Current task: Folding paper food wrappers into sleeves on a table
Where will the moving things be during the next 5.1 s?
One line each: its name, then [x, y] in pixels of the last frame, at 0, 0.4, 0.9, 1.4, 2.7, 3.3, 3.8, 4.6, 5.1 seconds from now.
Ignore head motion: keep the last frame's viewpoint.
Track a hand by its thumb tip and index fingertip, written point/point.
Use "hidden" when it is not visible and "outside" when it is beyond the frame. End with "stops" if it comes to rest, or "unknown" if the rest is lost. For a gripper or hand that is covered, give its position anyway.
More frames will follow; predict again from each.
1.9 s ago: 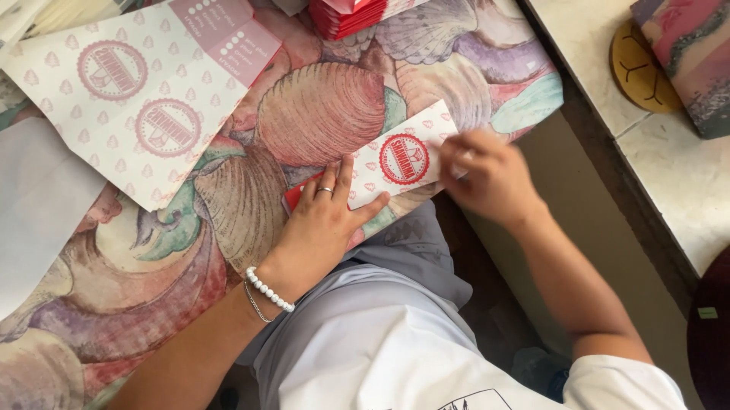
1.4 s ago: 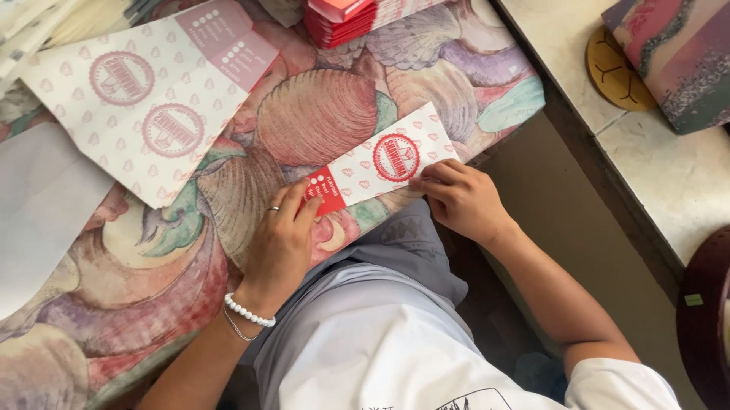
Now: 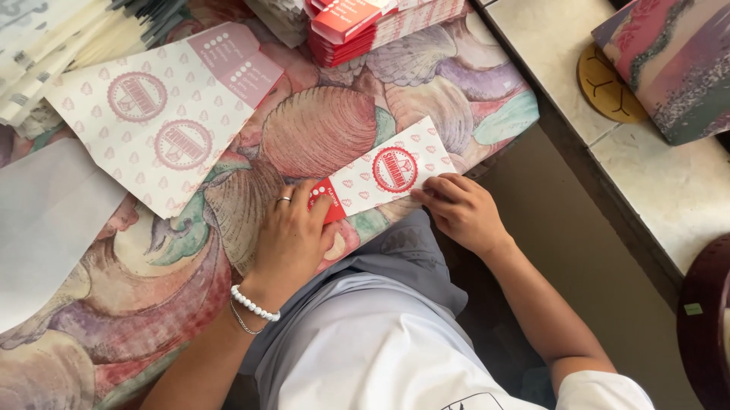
red and white printed paper wrapper: [379, 178] [396, 184] outside outside stops
left hand: [332, 229]/[327, 203] [345, 240]/[356, 171] [376, 39]/outside [274, 151]/[246, 117] [167, 152]/[139, 150] [171, 171]/[167, 172] [170, 169]/[157, 159] [182, 182]/[176, 170] [167, 178]/[169, 167]
right hand: [428, 197]/[414, 195] [479, 184]/[473, 167] [493, 156]/[490, 139] outside [202, 149]/[202, 148] [198, 120]/[214, 107] [198, 162]/[200, 157] [194, 141]/[201, 132] [195, 163]/[194, 149]

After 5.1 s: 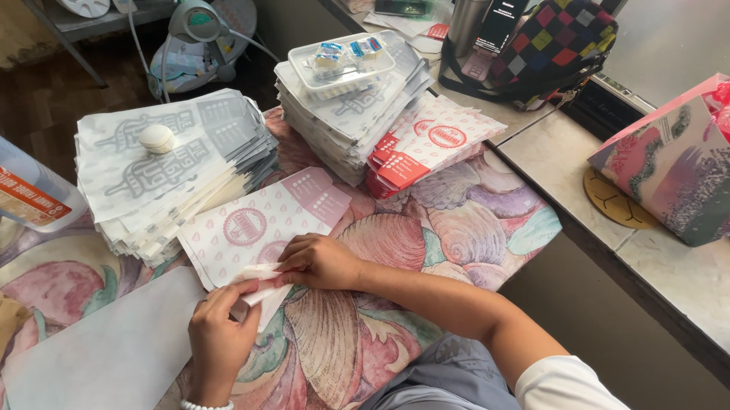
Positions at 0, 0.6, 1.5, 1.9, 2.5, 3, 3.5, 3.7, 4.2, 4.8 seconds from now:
red and white printed paper wrapper: [266, 237] [268, 236] [267, 223] [330, 216] [383, 276] [383, 263] [388, 273] [396, 273] [396, 263] [391, 272]
left hand: [252, 298]/[256, 288] [260, 293]/[257, 290] [273, 291]/[271, 274] [279, 286]/[267, 275] [336, 281]/[334, 269] [320, 275]/[319, 274] [322, 287]/[323, 283] [332, 289]/[329, 280] [329, 286]/[333, 288] [329, 290]/[336, 290]
right hand: [278, 285]/[276, 272] [278, 287]/[273, 275] [285, 218]/[273, 204] [377, 249]/[368, 251] [439, 259]/[471, 210] [442, 260]/[478, 220] [451, 263]/[486, 225] [457, 268]/[492, 226] [461, 263]/[496, 225] [415, 245]/[417, 242]

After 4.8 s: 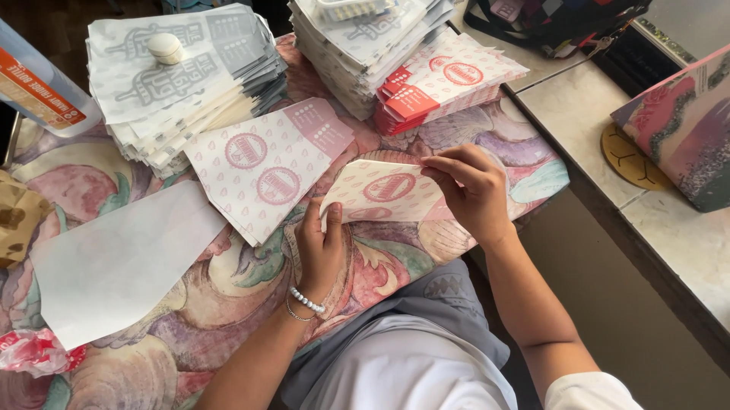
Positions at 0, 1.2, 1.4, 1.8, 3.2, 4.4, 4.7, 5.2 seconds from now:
red and white printed paper wrapper: [394, 194] [401, 250] [400, 250] [399, 249] [401, 250] stops
left hand: [333, 208]/[339, 211] [347, 210]/[350, 208] [338, 212]/[342, 214] [333, 211]/[339, 213] [337, 216]/[346, 213] [355, 232]/[372, 207] [356, 236]/[381, 210] [364, 235]/[381, 211]
right hand: [421, 167]/[423, 163] [388, 205]/[391, 205] [393, 205]/[390, 204] [398, 208]/[384, 207] [396, 212]/[363, 212] [452, 207]/[431, 202] [449, 211]/[429, 210] [451, 215]/[413, 208]

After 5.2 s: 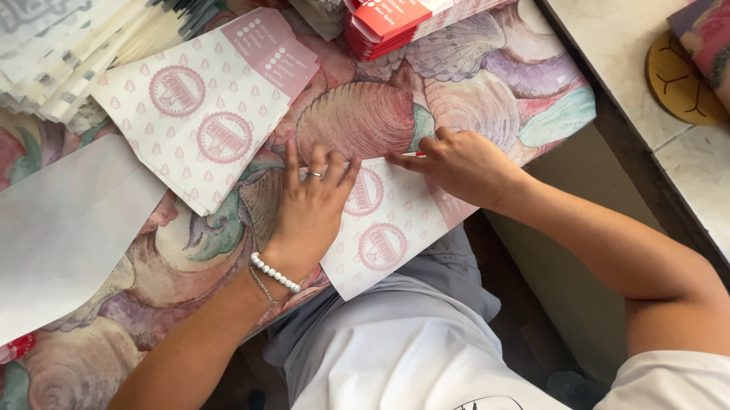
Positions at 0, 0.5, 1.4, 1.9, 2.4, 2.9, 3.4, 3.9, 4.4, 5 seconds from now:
left hand: [335, 193]/[354, 162] [351, 192]/[362, 158] [376, 191]/[402, 154] [392, 183]/[400, 157] [378, 182]/[387, 152] [367, 204]/[343, 162] [382, 200]/[359, 158] stops
right hand: [441, 163]/[394, 157] [446, 159]/[446, 163] [441, 162]/[425, 156] [452, 165]/[438, 152] [444, 180]/[424, 152] [441, 175]/[419, 150] [428, 166]/[421, 156] [411, 174]/[400, 159] [413, 175]/[381, 155] [412, 175]/[374, 154]

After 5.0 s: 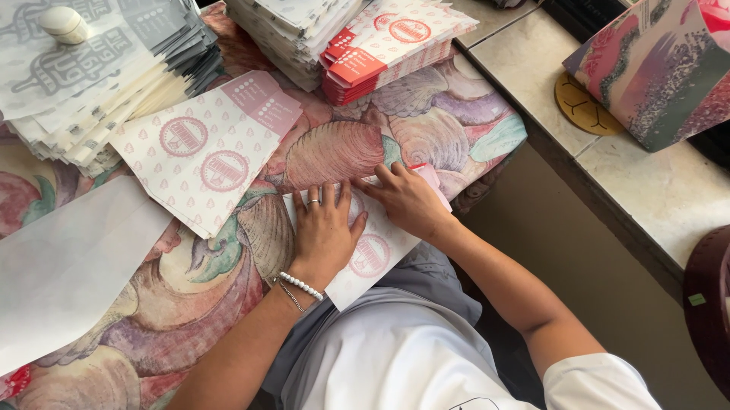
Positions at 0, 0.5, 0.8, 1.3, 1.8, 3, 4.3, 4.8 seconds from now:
red and white printed paper wrapper: [370, 228] [370, 227] [369, 227] [366, 223] [408, 148] [389, 182] [392, 187] [394, 191]
left hand: [365, 214]/[345, 183] [365, 214]/[353, 183] [368, 205]/[362, 184] [373, 202]/[366, 183] [376, 143]/[373, 144] [310, 189]/[315, 178] [327, 230]/[335, 225] [332, 233]/[333, 230]
right hand: [388, 197]/[355, 181] [412, 190]/[406, 184] [406, 190]/[398, 181] [429, 173]/[410, 156] [437, 156]/[458, 103] [377, 158]/[379, 155] [357, 244]/[345, 233] [353, 230]/[351, 226]

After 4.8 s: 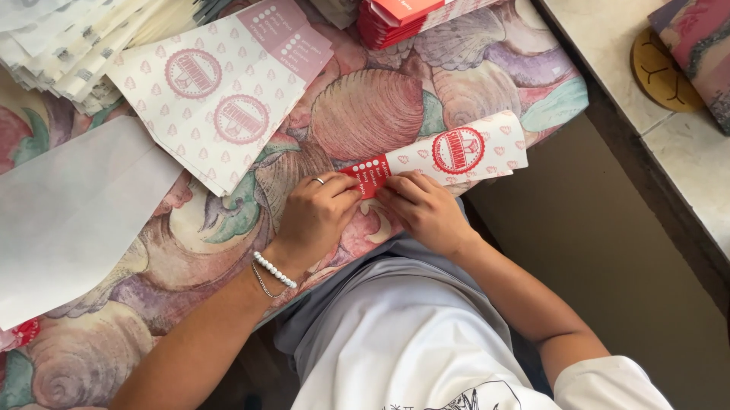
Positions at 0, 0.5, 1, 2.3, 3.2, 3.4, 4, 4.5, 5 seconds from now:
left hand: [359, 200]/[361, 196] [352, 197]/[357, 192] [354, 202]/[355, 195] [355, 200]/[369, 196] [365, 203]/[365, 194] [368, 205]/[366, 194] [365, 206]/[388, 196] [368, 207]/[384, 197] [371, 210]/[388, 199]
right hand: [384, 199]/[382, 194] [383, 201]/[383, 194] [418, 195]/[415, 191] [429, 192]/[428, 188] [457, 186]/[453, 186] [455, 186]/[453, 184] [445, 189]/[449, 191] [430, 194]/[425, 190] [430, 197]/[420, 192]

